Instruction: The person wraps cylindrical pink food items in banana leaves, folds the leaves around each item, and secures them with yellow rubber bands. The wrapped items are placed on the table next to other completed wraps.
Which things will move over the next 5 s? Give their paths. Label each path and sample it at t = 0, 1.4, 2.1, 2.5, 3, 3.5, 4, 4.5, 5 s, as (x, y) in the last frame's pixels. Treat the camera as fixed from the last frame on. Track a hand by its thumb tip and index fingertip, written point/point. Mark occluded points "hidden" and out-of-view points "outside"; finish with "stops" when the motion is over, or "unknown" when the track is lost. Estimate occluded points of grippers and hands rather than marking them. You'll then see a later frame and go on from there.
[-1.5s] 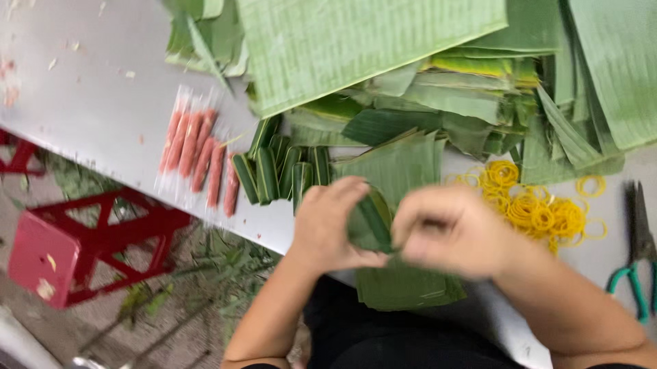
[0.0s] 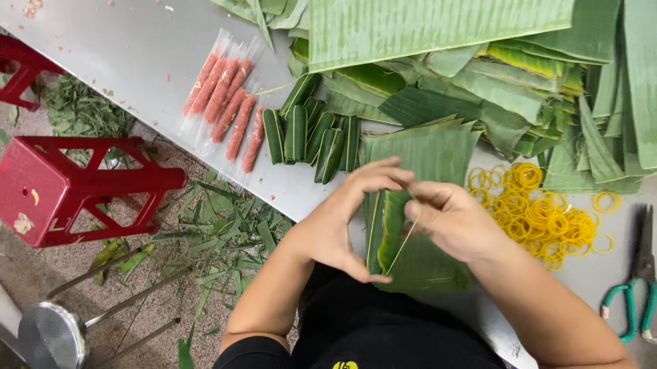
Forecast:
banded banana leaf parcel: (387, 231) (328, 98) stops
large pale banana leaf sheet: (431, 23) (524, 65) (465, 50) stops
torn banana leaf strip: hidden (273, 72) (432, 183) (403, 258) (444, 194) (403, 205) (408, 198) stops
pink roll in clear plastic: (254, 141) (254, 141) (254, 141) (254, 141) (254, 141) (247, 139) (263, 155) (396, 196) (416, 212)
left hand: (387, 278)/(396, 186) (260, 133)/(253, 128) (398, 210)/(419, 203) (417, 229)/(421, 228) (296, 168)/(296, 155) (249, 152)/(228, 127) (269, 152)/(260, 147) (413, 216)/(405, 173) (404, 208)/(408, 201)
right hand: (411, 211)/(399, 209) (523, 101)/(518, 88) (452, 164)/(434, 146) (434, 231)/(429, 213) (463, 227)/(453, 210) (394, 259)/(388, 232) (397, 249)/(389, 229) (415, 233)/(413, 207) (444, 212)/(417, 201)

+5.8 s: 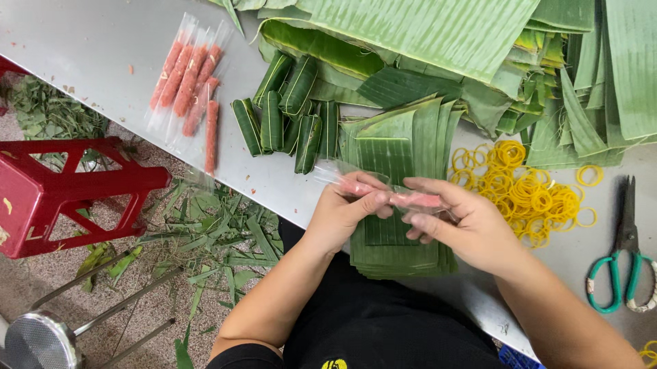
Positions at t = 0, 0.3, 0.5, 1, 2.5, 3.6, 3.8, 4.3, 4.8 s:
torn banana leaf strip: (388, 189) (388, 189) (388, 189) (388, 189) (385, 185) (382, 172) (381, 157) (387, 195) hidden
green banana leaf wrapper: (395, 195) (395, 195) (395, 195) (395, 195) (395, 195) (395, 195) (395, 195) (397, 188) (406, 186)
left hand: (383, 197)/(388, 195) (389, 201)/(393, 193) (383, 194)/(388, 188) (373, 209)/(379, 195) (377, 216)/(367, 206) (379, 203)/(378, 192) (376, 176)/(375, 164) (377, 260)/(387, 236) (381, 204)/(381, 191)
right hand: (419, 223)/(408, 186) (417, 219)/(411, 191) (426, 206)/(412, 195) (442, 202)/(418, 206) (402, 215)/(413, 207) (405, 199)/(399, 176) (409, 185)/(395, 163) (412, 217)/(399, 193) (406, 215)/(410, 193)

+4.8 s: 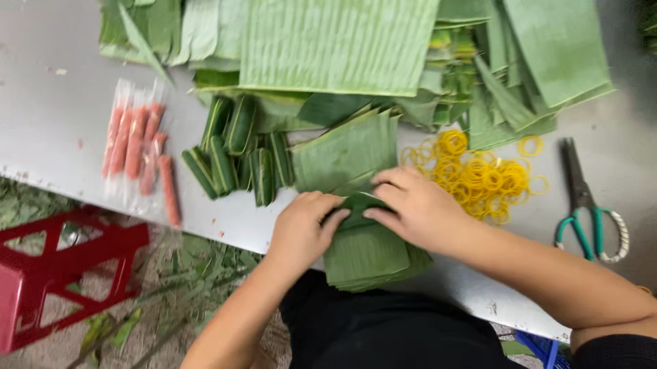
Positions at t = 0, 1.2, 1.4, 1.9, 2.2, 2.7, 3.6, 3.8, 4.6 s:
green banana leaf wrapper: (357, 200) (345, 154) (350, 122) (386, 121) (393, 116) (409, 129) (415, 131) (423, 127) (384, 82)
left hand: (346, 217)/(343, 205) (339, 172)/(338, 141) (362, 133)/(350, 97) (404, 130)/(391, 96) (407, 141)/(396, 79) (415, 151)/(408, 102) (402, 177)/(413, 92) (397, 162)/(439, 92) (396, 137)/(364, 47)
right hand: (370, 223)/(370, 201) (352, 173)/(345, 143) (382, 134)/(378, 103) (407, 147)/(413, 94) (390, 173)/(392, 115) (416, 157)/(415, 107) (432, 119)/(423, 97) (440, 114)/(426, 105) (428, 144)/(435, 139)

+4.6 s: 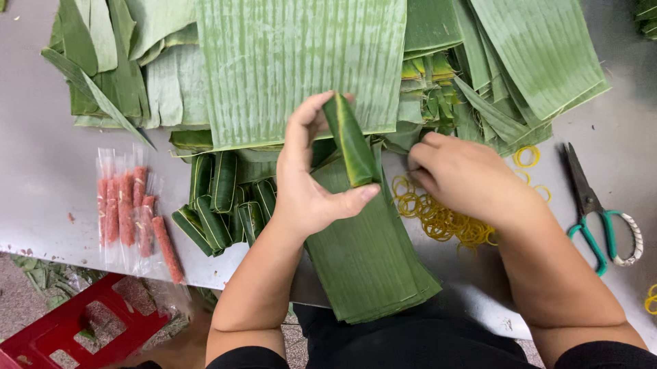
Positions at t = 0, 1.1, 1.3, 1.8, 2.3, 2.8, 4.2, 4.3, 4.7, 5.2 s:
large pale banana leaf sheet: (302, 70) (302, 70) (302, 70) (302, 70) (302, 70) (302, 70) (297, 71) (298, 82) (212, 70) (180, 103)
green banana leaf wrapper: (351, 140) (377, 166) (365, 163) (371, 189) (383, 193) (257, 227) (235, 211) stops
pale banana leaf offcut: hidden hidden hidden hidden hidden hidden hidden hidden (405, 56) (361, 71)
yellow rubber band: (416, 176) (370, 172) (372, 196) (400, 159) (394, 205) hidden hidden hidden hidden hidden
left hand: (375, 189)/(326, 102) (385, 223)/(366, 116) (348, 185)/(369, 123) (399, 214)/(344, 144) (390, 239)/(388, 143) (276, 263)/(250, 193) (257, 128)/(290, 102) (274, 130)/(305, 106) (279, 123)/(270, 114) (274, 127)/(254, 111)
right hand: (413, 174)/(421, 168) (394, 223)/(398, 218) (384, 235)/(391, 215) (399, 177)/(377, 140) (399, 188)/(376, 161) (373, 151)/(357, 152) (416, 141)/(413, 142) (404, 149)/(401, 151) (460, 144)/(442, 154) (651, 100)/(645, 121)

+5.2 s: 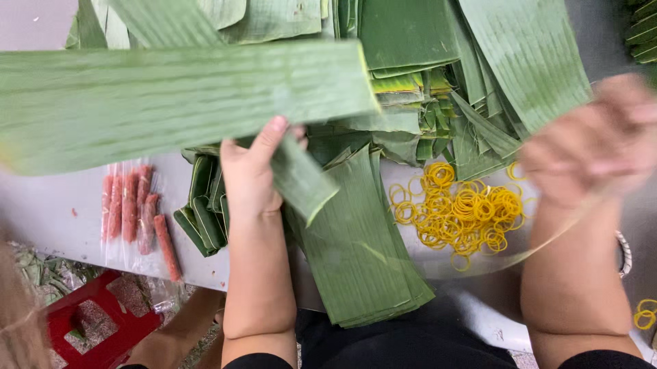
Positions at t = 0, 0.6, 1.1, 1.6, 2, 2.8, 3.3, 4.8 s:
large pale banana leaf sheet: (185, 103) (238, 86) stops
pink roll in clear plastic: (167, 247) (167, 247) (167, 247) (167, 247) (167, 247) (167, 247) (167, 247) (281, 278)
torn banana leaf strip: (246, 113) (172, 143) (182, 158) (152, 147) (289, 99) (378, 215) (378, 202) (347, 234)
pale banana leaf offcut: (363, 74) (311, 90) outside stops
left hand: (276, 129)/(257, 112) (210, 160)/(197, 123) (126, 159)/(146, 140) (169, 140)/(173, 116) (316, 128)/(296, 100) (385, 184)/(390, 181) (296, 226)/(283, 205) (260, 249)/(258, 244)
right hand: (645, 108)/(640, 128) (385, 180)/(367, 202) (454, 154)/(445, 160) outside (369, 288)/(350, 253) (393, 191)/(400, 170) (408, 227)/(389, 201) (352, 288)/(339, 257)

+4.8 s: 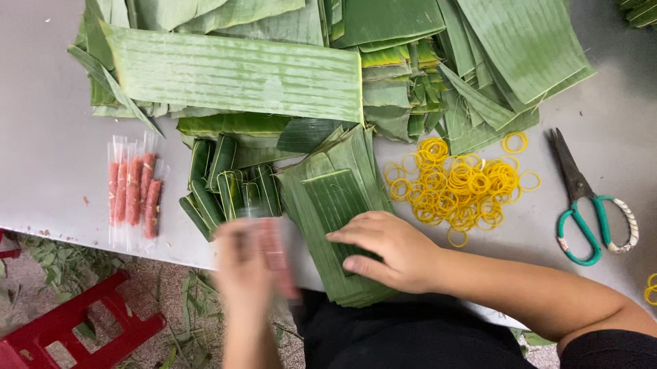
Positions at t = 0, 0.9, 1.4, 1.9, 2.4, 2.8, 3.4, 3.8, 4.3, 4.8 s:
pink roll in clear plastic: (275, 256) (342, 242) (352, 257) (346, 257) hidden hidden hidden hidden hidden hidden
torn banana leaf strip: (342, 215) (347, 222) (347, 222) (349, 221) (344, 208) (337, 205) (333, 189) (345, 238) (350, 226) hidden
left hand: (256, 232)/(254, 227) (341, 238)/(339, 225) (321, 255)/(323, 255) (352, 260)/(338, 253) (350, 244)/(348, 230) (345, 233)/(340, 223) (350, 247)/(347, 236) (354, 301)/(354, 278) (346, 228)/(337, 222) (340, 235)/(333, 219)
right hand: (346, 268)/(334, 238) (367, 242)/(356, 239) (389, 250)/(391, 248) (375, 254)/(375, 239) (374, 241)/(366, 227) (367, 231)/(355, 216) (357, 201)/(340, 184) (369, 250)/(351, 232) (366, 247)/(356, 226) (357, 230)/(349, 213)

